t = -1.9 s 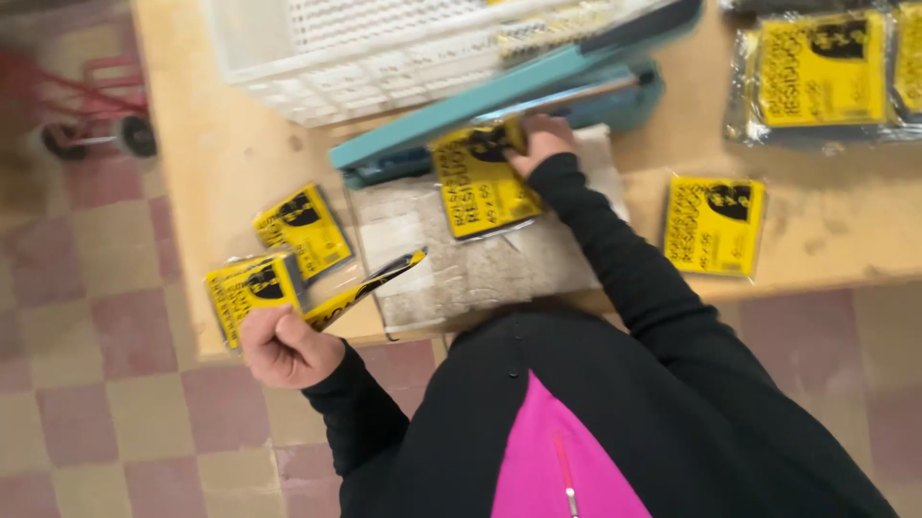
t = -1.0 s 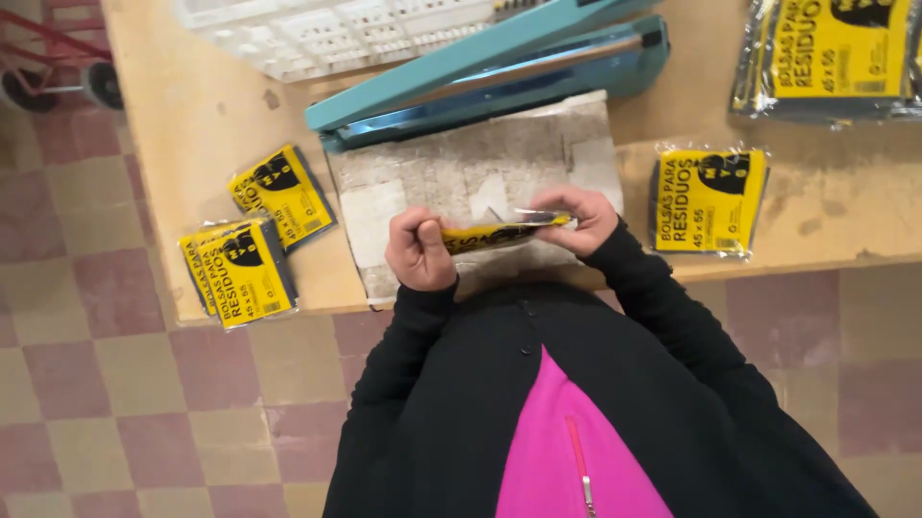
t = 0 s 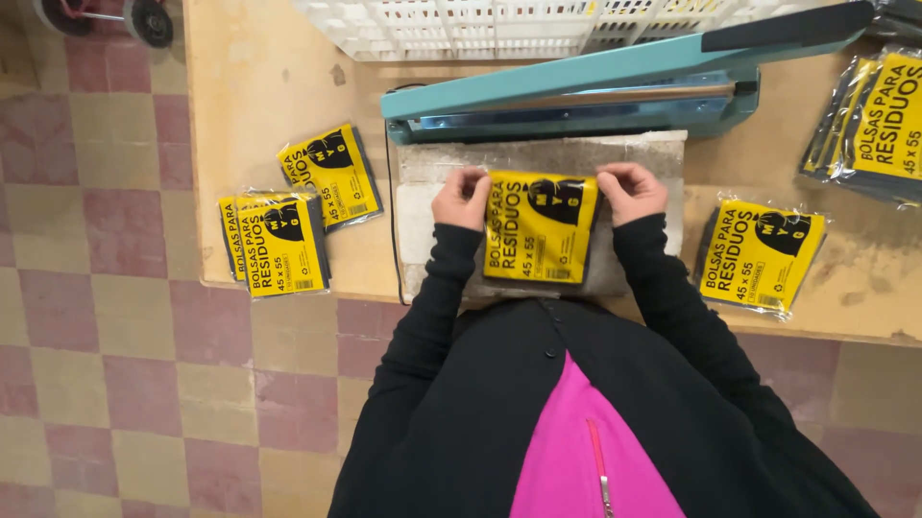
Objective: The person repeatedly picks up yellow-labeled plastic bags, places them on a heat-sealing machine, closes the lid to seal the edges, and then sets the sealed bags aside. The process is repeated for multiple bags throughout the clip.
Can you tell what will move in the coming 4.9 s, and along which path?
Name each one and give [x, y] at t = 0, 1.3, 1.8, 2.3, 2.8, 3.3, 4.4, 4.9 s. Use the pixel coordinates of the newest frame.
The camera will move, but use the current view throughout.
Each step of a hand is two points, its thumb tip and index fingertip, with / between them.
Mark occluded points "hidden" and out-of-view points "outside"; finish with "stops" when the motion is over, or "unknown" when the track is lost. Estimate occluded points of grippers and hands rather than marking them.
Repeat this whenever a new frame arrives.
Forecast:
teal heat sealer lid: [627, 60] [601, 68] [569, 90] [570, 94] [571, 94] [582, 88] [625, 68] [625, 68]
yellow-labeled bag pack: [539, 227] [538, 167] [535, 169] [534, 169] [534, 169] [534, 169] [711, 210] [769, 250]
yellow-labeled bag pack: [331, 176] [331, 176] [331, 176] [331, 176] [333, 177] [273, 77] [561, 270] [564, 226]
left hand: [488, 179]/[486, 175] [482, 126]/[474, 135] [476, 129]/[467, 147] [294, 155]/[278, 154] [289, 144]/[281, 142] [247, 123]/[248, 120] [450, 259]/[436, 252] [491, 182]/[487, 177]
right hand: [603, 173]/[605, 169] [545, 55]/[569, 49] [541, 84]/[570, 77] [540, 95]/[569, 85] [530, 96]/[563, 74] [543, 67]/[569, 55] [747, 201]/[786, 155] [629, 225]/[626, 171]

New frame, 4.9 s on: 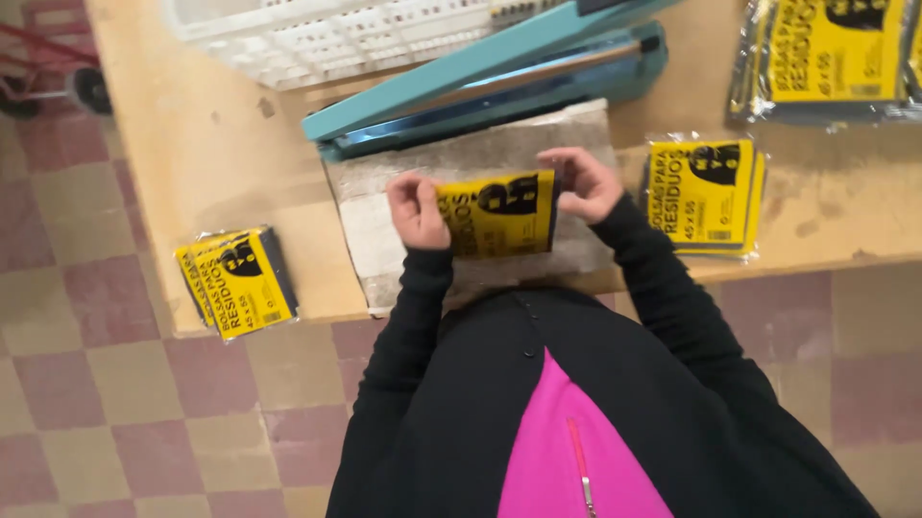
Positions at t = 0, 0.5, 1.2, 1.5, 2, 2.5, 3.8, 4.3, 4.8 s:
teal heat sealer lid: [497, 52] [497, 52] [497, 52] [507, 78] [505, 99] [492, 99] [483, 40] stops
yellow-labeled bag pack: [496, 214] [483, 178] [486, 165] [484, 163] [485, 180] [485, 180] [467, 154] [598, 152] [708, 187]
yellow-labeled bag pack: [242, 283] [242, 283] [242, 283] [242, 283] [242, 283] [242, 283] [233, 282] [221, 183] [474, 193]
left hand: [424, 185]/[420, 181] [425, 144]/[413, 156] [427, 135]/[418, 139] [425, 138]/[419, 143] [385, 157]/[381, 176] [229, 271]/[207, 282] [188, 278]/[182, 277] [194, 236]/[186, 234] [416, 197]/[413, 193]
right hand: [562, 204]/[553, 152] [523, 101]/[528, 102] [469, 99]/[488, 103] [456, 76]/[485, 58] [480, 88]/[502, 69] [474, 100]/[498, 85] [494, 122]/[516, 103] [631, 142]/[648, 102] [576, 179]/[575, 135]

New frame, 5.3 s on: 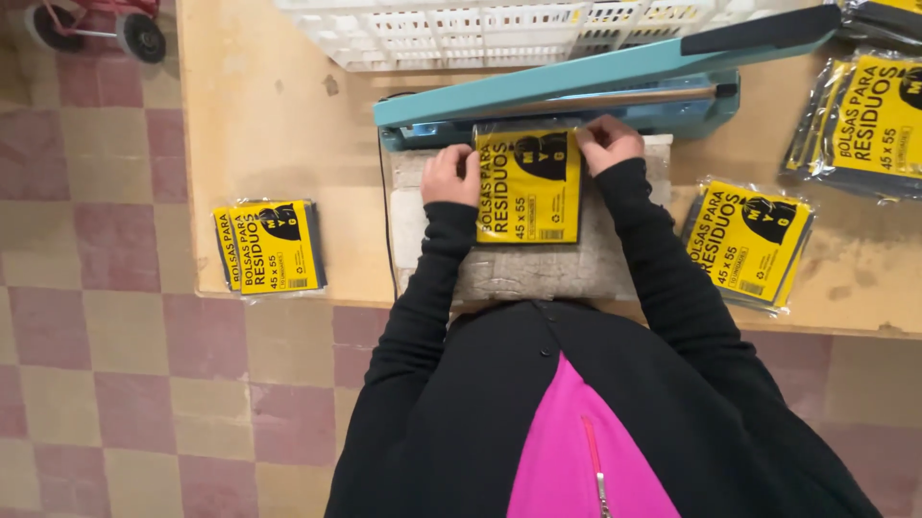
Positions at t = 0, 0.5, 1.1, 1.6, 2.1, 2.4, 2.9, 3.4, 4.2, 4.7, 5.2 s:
teal heat sealer lid: [605, 69] [605, 69] [576, 93] [557, 113] [563, 111] [565, 109] [609, 65] [609, 65] [609, 65] [609, 65] [587, 93]
yellow-labeled bag pack: [527, 187] [534, 169] [528, 168] [515, 177] [515, 177] [515, 177] [515, 177] [603, 163] [728, 213] stops
yellow-labeled bag pack: [278, 248] [278, 248] [278, 248] [278, 248] [279, 262] [283, 260] [250, 245] [347, 196] [538, 202] [526, 173] [531, 173]
left hand: [473, 154]/[466, 154] [480, 138]/[468, 144] [479, 136]/[469, 144] [281, 230]/[250, 231] [244, 240]/[232, 244] [249, 236]/[237, 242] [198, 232]/[193, 234] [260, 215]/[252, 212] [475, 172]/[472, 171] [476, 138]/[462, 145] [481, 143]/[470, 146]
right hand: [580, 130]/[582, 134] [577, 110]/[591, 118] [550, 89]/[575, 73] [560, 108]/[580, 95] [552, 109]/[574, 97] [546, 101]/[568, 88] [580, 94]/[588, 95] [643, 156]/[680, 129] [591, 144]/[587, 148] [580, 111]/[589, 113] [541, 88]/[563, 75]

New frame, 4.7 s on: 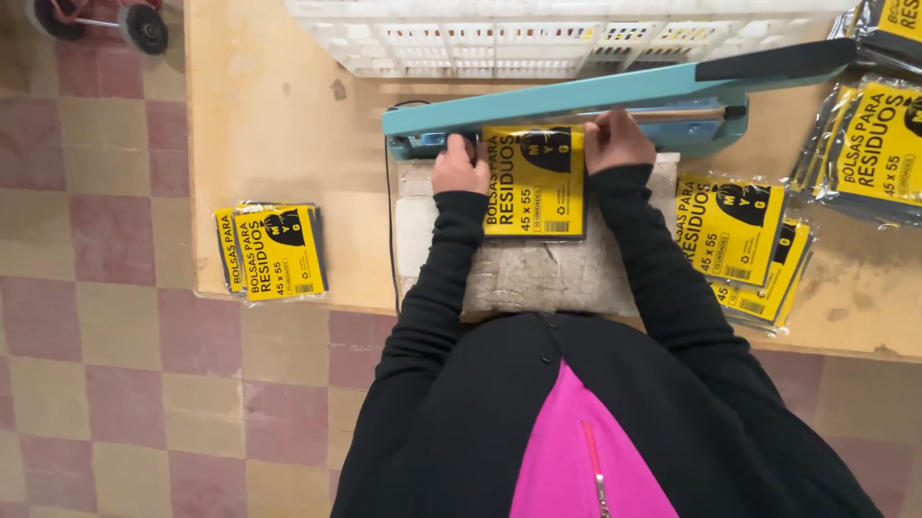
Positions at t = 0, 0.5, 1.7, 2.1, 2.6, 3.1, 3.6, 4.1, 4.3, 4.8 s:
teal heat sealer lid: [619, 89] [597, 107] [573, 124] [580, 119] [611, 85] [611, 85] [611, 85] [611, 85] [611, 85] [592, 106]
yellow-labeled bag pack: [533, 183] [537, 182] [528, 193] [528, 193] [538, 171] [715, 220] [723, 223] stops
yellow-labeled bag pack: [279, 253] [279, 253] [272, 264] [256, 239] [313, 240] [516, 271] [538, 216] [537, 174] [538, 172] [537, 181]
left hand: [483, 144]/[469, 150] [488, 149]/[477, 152] [232, 244]/[224, 244] [201, 221]/[195, 217] [256, 239]/[253, 236] [440, 247]/[441, 243] [479, 168]/[478, 168] [485, 132]/[471, 136] [486, 130]/[472, 136] [490, 139]/[477, 149]
right hand: [588, 122]/[597, 125] [551, 98]/[574, 86] [547, 117]/[567, 105] [552, 102]/[567, 94] [565, 154]/[594, 123] [729, 212]/[779, 188] [592, 154]/[593, 156] [593, 114]/[604, 120] [572, 87]/[589, 89] [565, 93]/[585, 83]

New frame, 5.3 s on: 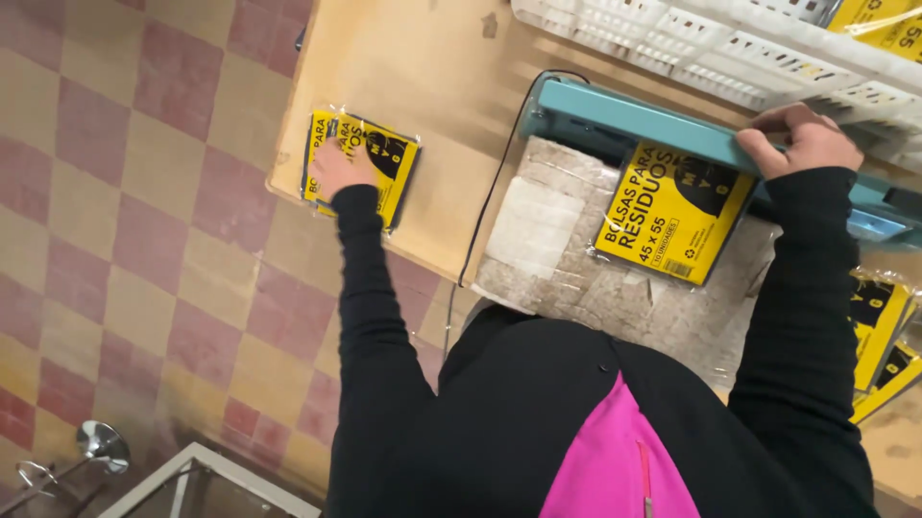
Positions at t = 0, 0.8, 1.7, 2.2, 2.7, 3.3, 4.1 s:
teal heat sealer lid: [749, 151] [768, 142] [872, 126] [872, 126] [872, 126] [872, 137] [746, 149]
yellow-labeled bag pack: [673, 211] [673, 211] [769, 231] [892, 323] stops
yellow-labeled bag pack: [369, 170] [368, 165] [684, 307] [731, 292] [683, 205] [690, 196] [682, 205]
left hand: [363, 147]/[341, 139] [333, 105]/[325, 105] [506, 190]/[501, 197] [648, 201]/[642, 195] [626, 134]/[613, 130] [632, 127]/[620, 124] [376, 142]/[342, 133]
right hand: [749, 135]/[762, 130] [734, 110]/[759, 103] [823, 240]/[860, 229] [768, 268]/[773, 240] [755, 142]/[761, 144] [769, 90]/[812, 86] [744, 140]/[761, 135]

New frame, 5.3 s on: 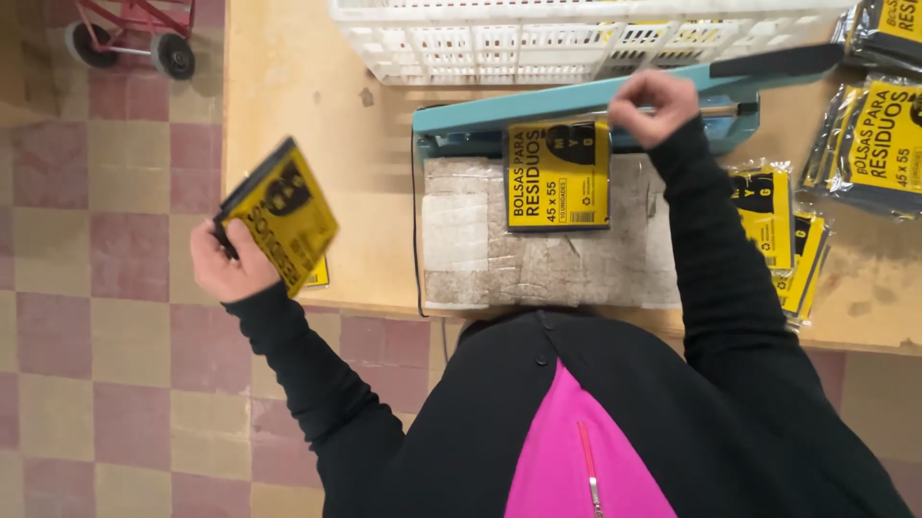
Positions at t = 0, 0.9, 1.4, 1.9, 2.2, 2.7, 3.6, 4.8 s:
yellow-labeled bag pack: [558, 176] [725, 234] [773, 252] stops
yellow-labeled bag pack: [279, 216] [552, 250] [592, 234] [605, 222] [598, 194] [590, 184] [607, 168] [587, 230]
left hand: [233, 221]/[232, 228] [505, 244]/[510, 242] [528, 243]/[541, 231] [538, 228]/[527, 193] [555, 226]/[557, 205] [563, 239]/[570, 225] [576, 247]/[578, 256] [527, 209]/[524, 191]
right hand: [608, 106]/[615, 105] [748, 225]/[800, 188] [682, 223]/[685, 217] [703, 177]/[703, 183] [687, 144]/[681, 148] [670, 156]/[675, 160] [678, 166]/[693, 172] [649, 213]/[656, 215]

